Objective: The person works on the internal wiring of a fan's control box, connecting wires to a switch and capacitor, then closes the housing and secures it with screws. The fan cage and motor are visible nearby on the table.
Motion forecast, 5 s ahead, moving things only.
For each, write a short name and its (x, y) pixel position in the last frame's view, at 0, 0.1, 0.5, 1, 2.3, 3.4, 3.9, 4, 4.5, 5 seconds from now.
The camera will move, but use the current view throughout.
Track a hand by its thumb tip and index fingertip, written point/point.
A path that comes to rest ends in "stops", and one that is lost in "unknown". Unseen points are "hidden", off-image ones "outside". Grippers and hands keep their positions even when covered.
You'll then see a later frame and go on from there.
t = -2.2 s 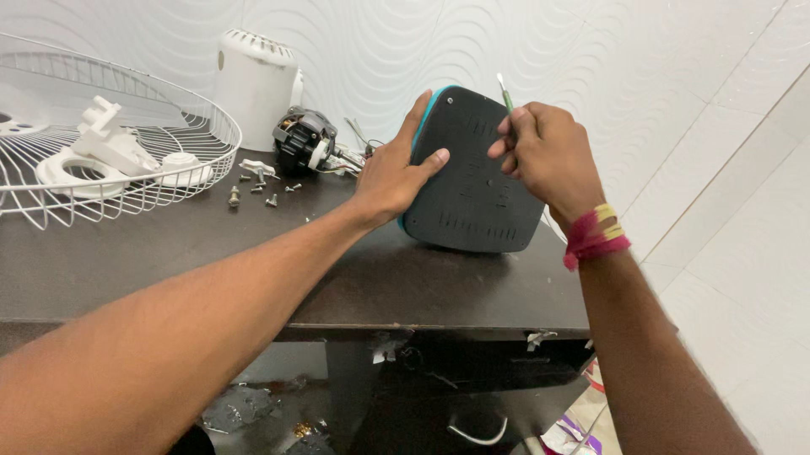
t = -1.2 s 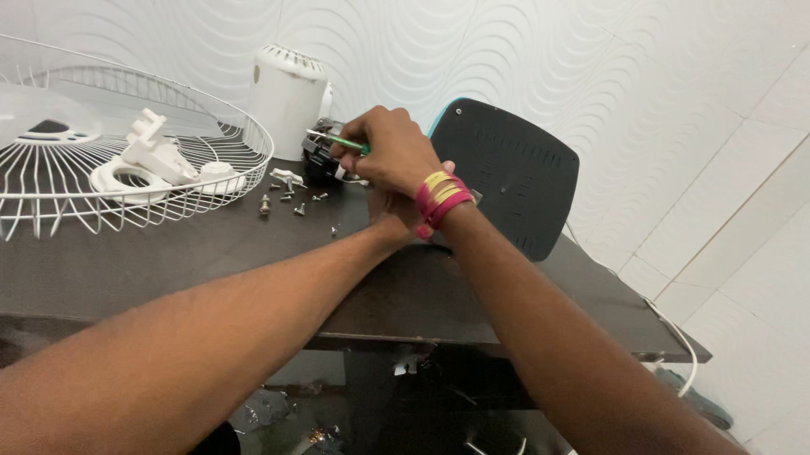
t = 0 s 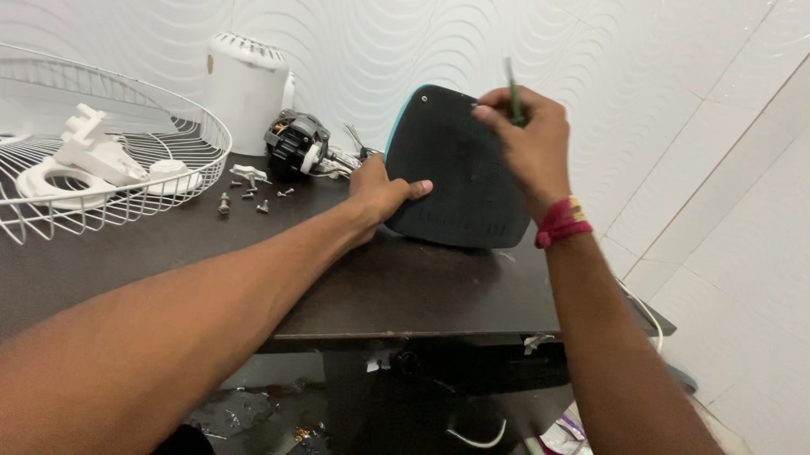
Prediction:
green screwdriver: (514, 97) (573, 114) (587, 155) (584, 142) (583, 134) (583, 140) (554, 140) (560, 144) (555, 141) (582, 164)
small silver screw: (475, 107) (529, 120) (544, 154) (540, 141) hidden (550, 146) hidden hidden hidden (547, 144)
left hand: (427, 189)/(396, 175) (426, 185)/(394, 175) (424, 183)/(394, 174) (419, 184)/(395, 172) (483, 140)/(477, 109) (525, 135)/(494, 128) stops
right hand: (481, 116)/(483, 110) (531, 123)/(534, 119) (550, 159)/(550, 158) (547, 144)/(547, 145) (546, 136)/(543, 141) (557, 146)/(562, 144) (550, 133)/(555, 156) (555, 134)/(563, 163) (546, 137)/(550, 155) (588, 180)/(588, 172)

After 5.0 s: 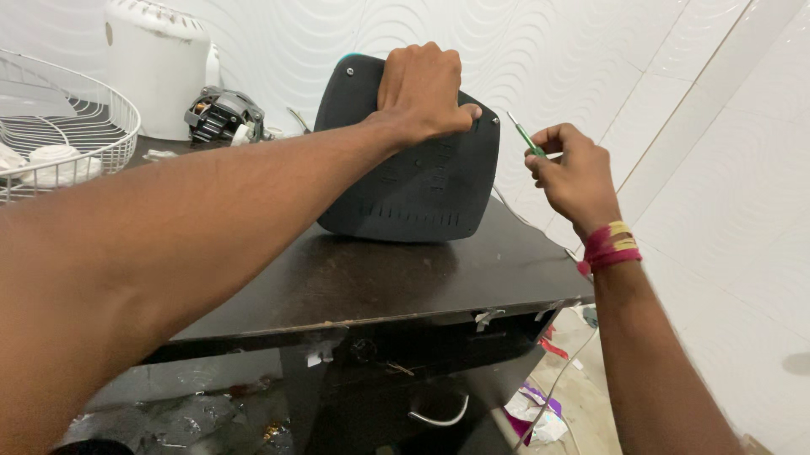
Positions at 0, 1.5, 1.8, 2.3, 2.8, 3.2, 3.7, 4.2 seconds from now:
right hand: (536, 157)/(536, 148) (534, 122)/(533, 123) (530, 122)/(526, 123) (540, 138)/(535, 117) (537, 108)/(546, 132) (536, 117)/(539, 138) (529, 134)/(535, 133) (526, 119)/(520, 149)

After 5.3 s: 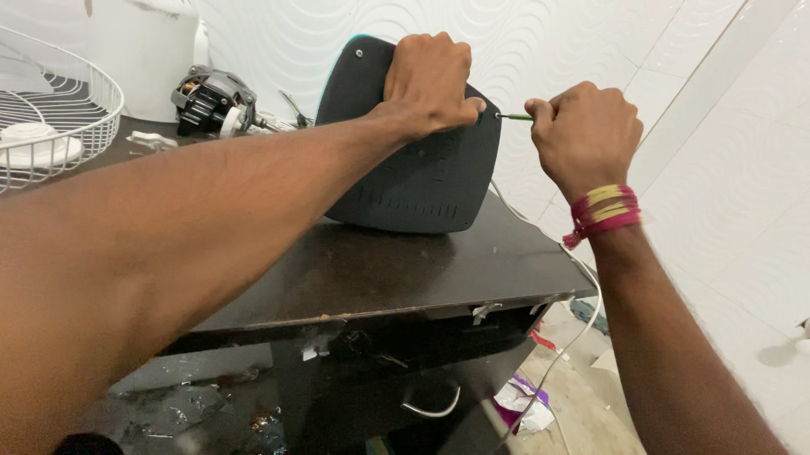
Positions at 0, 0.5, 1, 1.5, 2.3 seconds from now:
green screwdriver: (530, 118) (532, 119) (532, 126) (538, 121) (580, 101)
left hand: (478, 106)/(442, 93) (480, 104)/(447, 89) (481, 107)/(449, 92) (480, 106)/(452, 90) (485, 106)/(460, 87)
right hand: (536, 103)/(549, 131) (535, 116)/(545, 124) (533, 119)/(541, 132) (547, 118)/(551, 126) (598, 102)/(574, 135)

